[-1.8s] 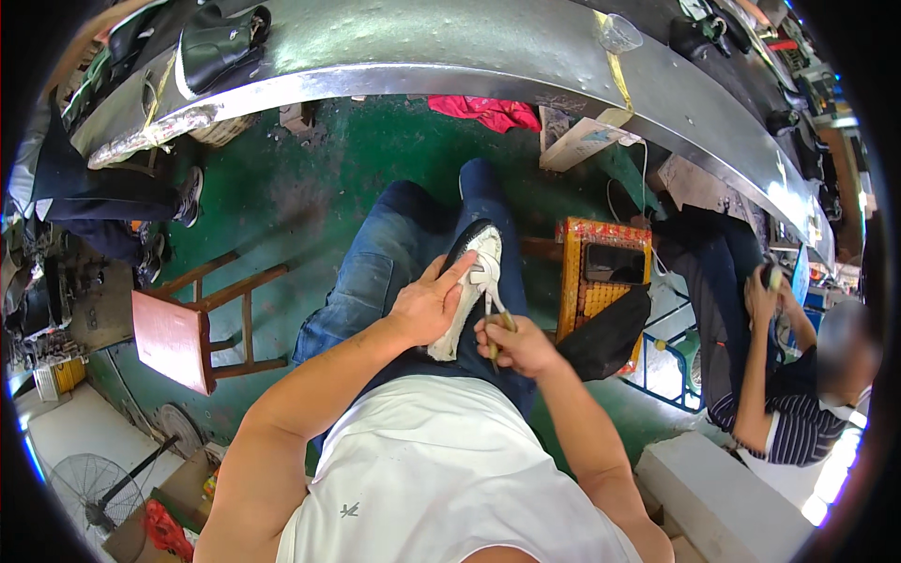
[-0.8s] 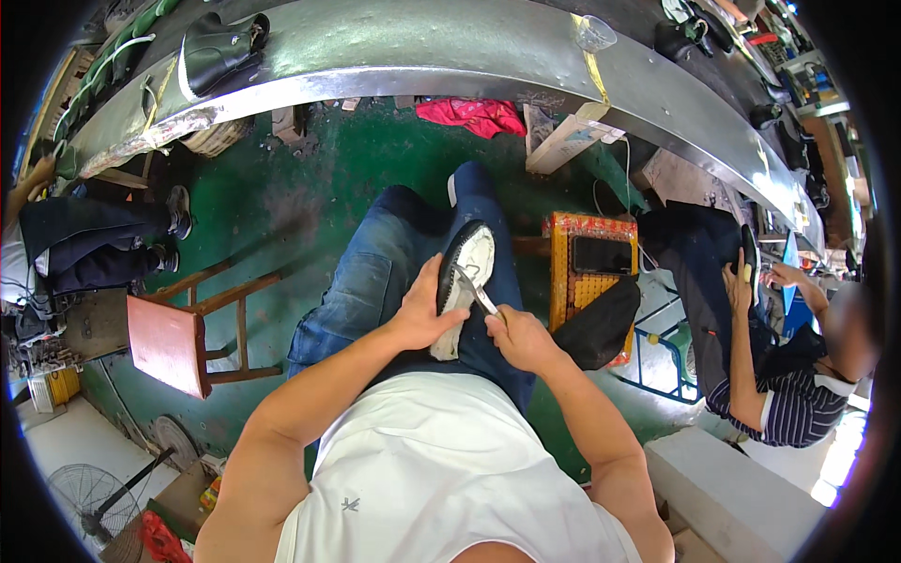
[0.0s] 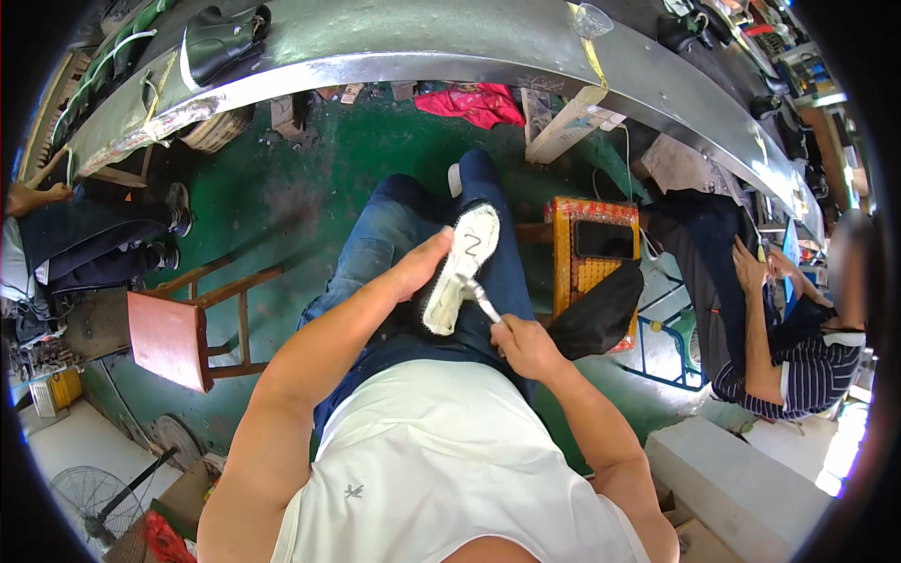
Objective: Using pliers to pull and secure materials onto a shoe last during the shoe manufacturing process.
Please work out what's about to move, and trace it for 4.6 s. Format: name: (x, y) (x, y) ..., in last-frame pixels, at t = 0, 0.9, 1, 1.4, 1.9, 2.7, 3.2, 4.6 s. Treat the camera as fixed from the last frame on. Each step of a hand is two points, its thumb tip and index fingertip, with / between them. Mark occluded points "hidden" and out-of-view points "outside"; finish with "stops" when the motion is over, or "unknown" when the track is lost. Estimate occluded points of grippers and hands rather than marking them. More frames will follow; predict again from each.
metal lasting pliers: (484, 303) (509, 269) (511, 263) (512, 250) (509, 261) (507, 287) (516, 283) (394, 267)
black ankle boot on last: (460, 270) outside outside outside stops
black ankle boot on last: (222, 44) (222, 44) (222, 44) (222, 44) (250, 17) (292, 92) (439, 280) (367, 284)
left hand: (454, 235)/(462, 243) outside outside outside outside/(300, 1) (285, 145)/(264, 118) (469, 256)/(444, 218) (356, 249)/(352, 212)
right hand: (495, 332)/(501, 337) (523, 277)/(503, 299) (527, 272)/(505, 295) (529, 260)/(508, 283) (525, 269)/(504, 297) (518, 295)/(495, 316) (524, 296)/(500, 311) (410, 304)/(403, 310)

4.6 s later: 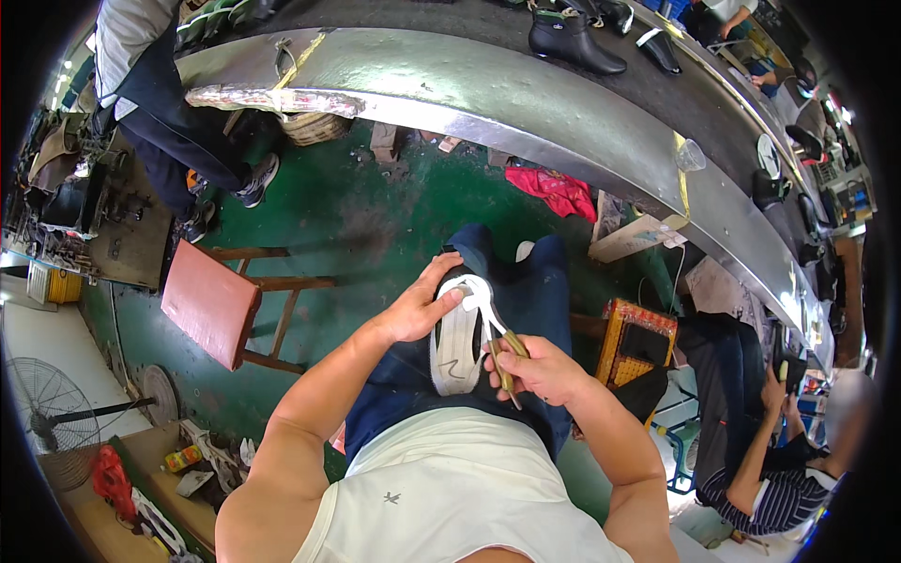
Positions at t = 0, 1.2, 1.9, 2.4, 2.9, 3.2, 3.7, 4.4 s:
metal lasting pliers: (491, 321) (516, 309) (510, 341) (565, 357) (538, 352) (519, 354) (532, 349) (547, 330)
black ankle boot on last: (458, 328) (461, 329) (479, 327) (519, 342) (524, 342) (510, 335) stops
left hand: (459, 294)/(459, 260) (456, 290)/(463, 261) (450, 345)/(454, 298) (500, 369)/(498, 319) (504, 368)/(493, 321) (477, 312)/(492, 318) (481, 311)/(483, 313) (507, 334)/(511, 300)
right hand: (497, 356)/(487, 360) (511, 351)/(508, 341) (490, 355)/(500, 342) (559, 391)/(560, 379) (568, 379)/(570, 369) (534, 382)/(542, 372) (548, 375)/(551, 350) (557, 357)/(566, 356)

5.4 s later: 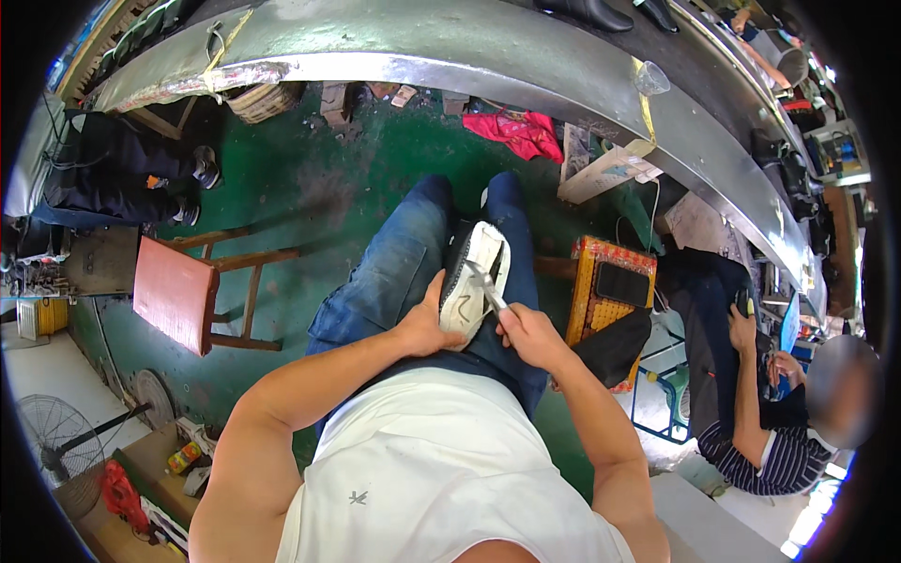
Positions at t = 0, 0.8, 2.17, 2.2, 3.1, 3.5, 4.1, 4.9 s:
metal lasting pliers: (491, 293) (533, 319) (516, 304) (515, 303) (541, 258) (518, 259) (519, 326) (504, 309)
black ankle boot on last: (473, 283) (484, 285) (493, 277) (492, 278) (501, 273) (496, 277) stops
left hand: (462, 323)/(441, 274) (473, 243)/(481, 257) (494, 280)/(481, 239) (495, 283)/(481, 239) (496, 276)/(508, 249) (495, 282)/(470, 239) (475, 328)/(461, 265) (475, 326)/(463, 265)
right hand: (501, 317)/(505, 322) (538, 355)/(536, 346) (516, 336)/(516, 332) (518, 338)/(516, 334) (539, 278)/(533, 296) (528, 284)/(531, 295) (529, 351)/(534, 353) (516, 335)/(518, 326)

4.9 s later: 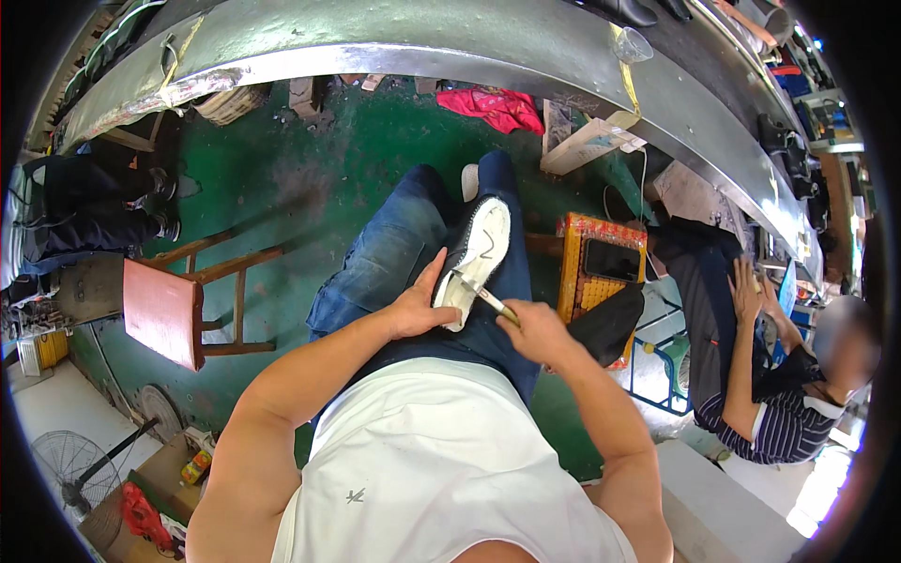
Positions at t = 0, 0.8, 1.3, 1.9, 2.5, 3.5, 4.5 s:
metal lasting pliers: (487, 297) (492, 305) (477, 295) (488, 320) (490, 284) (488, 329) (490, 323)
black ankle boot on last: (473, 262) (471, 258) (470, 255) (491, 270) (483, 270) (453, 270) (464, 267)
right hand: (501, 323)/(502, 313) (516, 337)/(522, 324) (491, 323)/(500, 315) (505, 354)/(510, 355) (507, 312)/(518, 321) (494, 355)/(514, 340) (466, 319)/(488, 251)

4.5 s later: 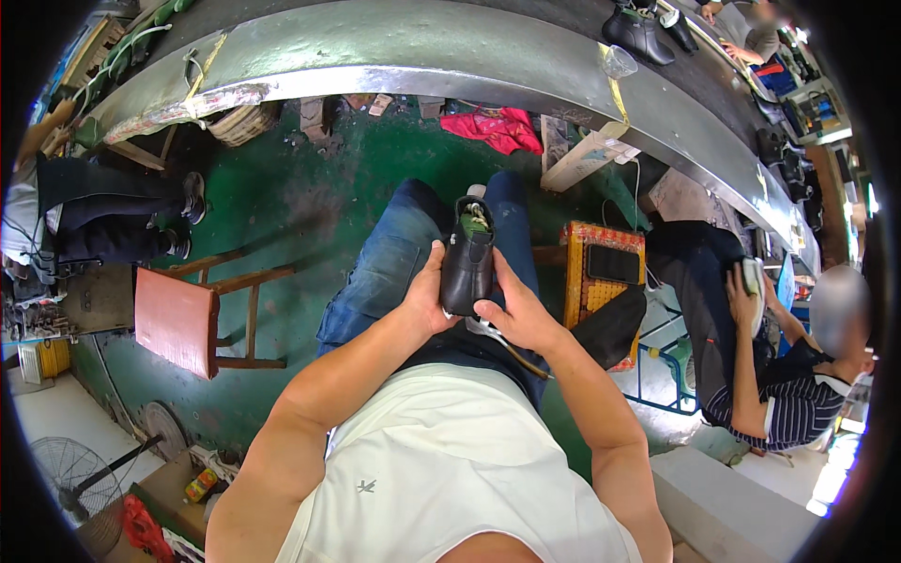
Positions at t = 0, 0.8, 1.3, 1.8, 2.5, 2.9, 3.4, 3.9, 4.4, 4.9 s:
black ankle boot on last: (467, 259) (476, 16) outside outside (591, 6) stops
black ankle boot on last: hidden outside outside outside outside outside outside (464, 2) (457, 162) (470, 259)
left hand: (437, 242)/(477, 249) (383, 36)/(409, 35) (517, 23)/outside (550, 9)/outside outside outside (432, 86)/(433, 66) (436, 203)/(428, 183) (469, 216)/(434, 163) (477, 251)/(465, 203)
right hand: (472, 307)/(489, 245) (606, 188)/(612, 159) (650, 114)/(666, 108) (655, 123)/(667, 115) (650, 120)/(662, 110) (648, 118)/(660, 113) (598, 115)/(620, 99) (503, 62)/(532, 38) (482, 259)/(494, 236) (516, 370)/(523, 329)

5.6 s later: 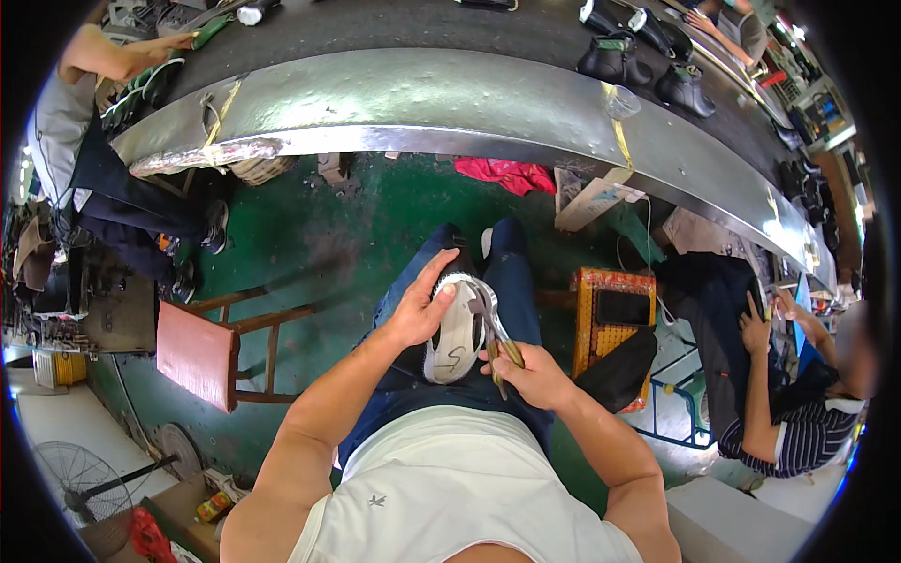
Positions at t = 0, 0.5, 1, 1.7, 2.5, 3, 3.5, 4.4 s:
metal lasting pliers: (491, 327) (509, 310) (507, 305) (508, 306) (496, 318) (524, 280) (520, 324) (497, 340)
black ankle boot on last: (456, 324) (462, 324) (462, 322) (468, 321) (468, 326) (467, 325) (465, 326) (475, 330)
left hand: (453, 289)/(453, 255) (462, 277)/(464, 260) (464, 279)/(466, 256) (468, 272)/(469, 256) (472, 283)/(476, 261) (472, 284)/(475, 263) (449, 324)/(447, 298) (455, 348)/(452, 323)
right hand: (493, 362)/(484, 356) (498, 335)/(498, 339) (496, 327)/(502, 331) (501, 323)/(504, 329) (506, 352)/(513, 341) (509, 308)/(511, 313) (508, 354)/(517, 352) (517, 364)/(526, 360)

